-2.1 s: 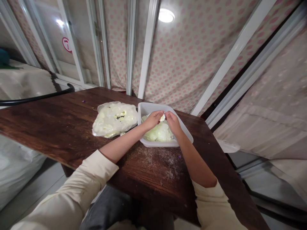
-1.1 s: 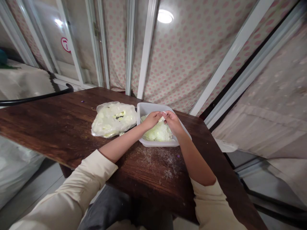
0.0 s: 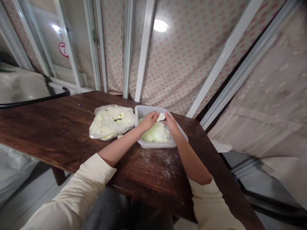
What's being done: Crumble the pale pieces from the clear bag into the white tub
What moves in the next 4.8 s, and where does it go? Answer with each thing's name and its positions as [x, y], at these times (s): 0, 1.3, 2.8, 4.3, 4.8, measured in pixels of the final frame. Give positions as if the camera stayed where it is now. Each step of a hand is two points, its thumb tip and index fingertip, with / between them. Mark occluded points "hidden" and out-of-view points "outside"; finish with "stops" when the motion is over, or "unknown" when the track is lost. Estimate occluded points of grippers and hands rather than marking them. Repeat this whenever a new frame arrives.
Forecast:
right hand: [164, 113]/[160, 116] [161, 118]/[161, 124] [167, 115]/[169, 123] [164, 122]/[160, 125] [162, 120]/[160, 125]

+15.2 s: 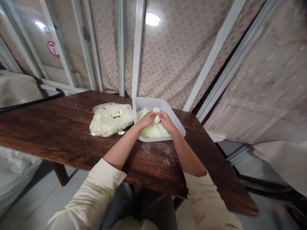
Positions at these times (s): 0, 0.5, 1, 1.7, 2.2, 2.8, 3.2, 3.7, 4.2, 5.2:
small pale cabbage-like scrap: [121, 133] [121, 133] [121, 133] [121, 133] [121, 133] [126, 124] [130, 119] [133, 113] [150, 119] [150, 119]
left hand: [158, 113]/[159, 117] [160, 112]/[158, 118] [158, 111]/[154, 117] [159, 114]/[155, 112] [155, 107]/[159, 111] [125, 134]/[123, 135] [126, 138]/[126, 135] [133, 116]/[133, 109] [150, 121]/[151, 115] [153, 122]/[149, 117]
right hand: [158, 112]/[158, 117] [158, 111]/[158, 116] [160, 111]/[163, 111] [163, 110]/[161, 114] [160, 111]/[157, 114] [148, 125]/[152, 120] [149, 132]/[151, 124] [153, 136]/[152, 128] [149, 123]/[148, 121] [153, 115]/[155, 120]

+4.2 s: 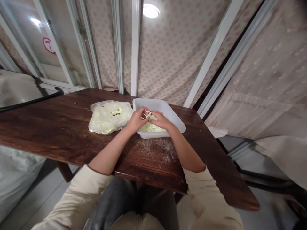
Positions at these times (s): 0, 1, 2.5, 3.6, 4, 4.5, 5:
left hand: [150, 117]/[150, 112] [152, 119]/[148, 113] [148, 114]/[148, 119] stops
right hand: [148, 120]/[147, 117] [152, 112]/[154, 117] [150, 113]/[150, 118] stops

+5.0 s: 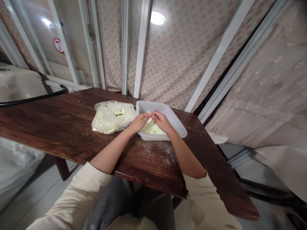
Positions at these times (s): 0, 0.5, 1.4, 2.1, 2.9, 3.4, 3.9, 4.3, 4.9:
right hand: [151, 116]/[153, 119] [152, 118]/[155, 118] [152, 116]/[154, 118] [152, 114]/[154, 118] [151, 115]/[153, 119] [153, 115]/[153, 111] [152, 115]/[153, 118] [154, 113]/[154, 116] [164, 108]/[164, 112]

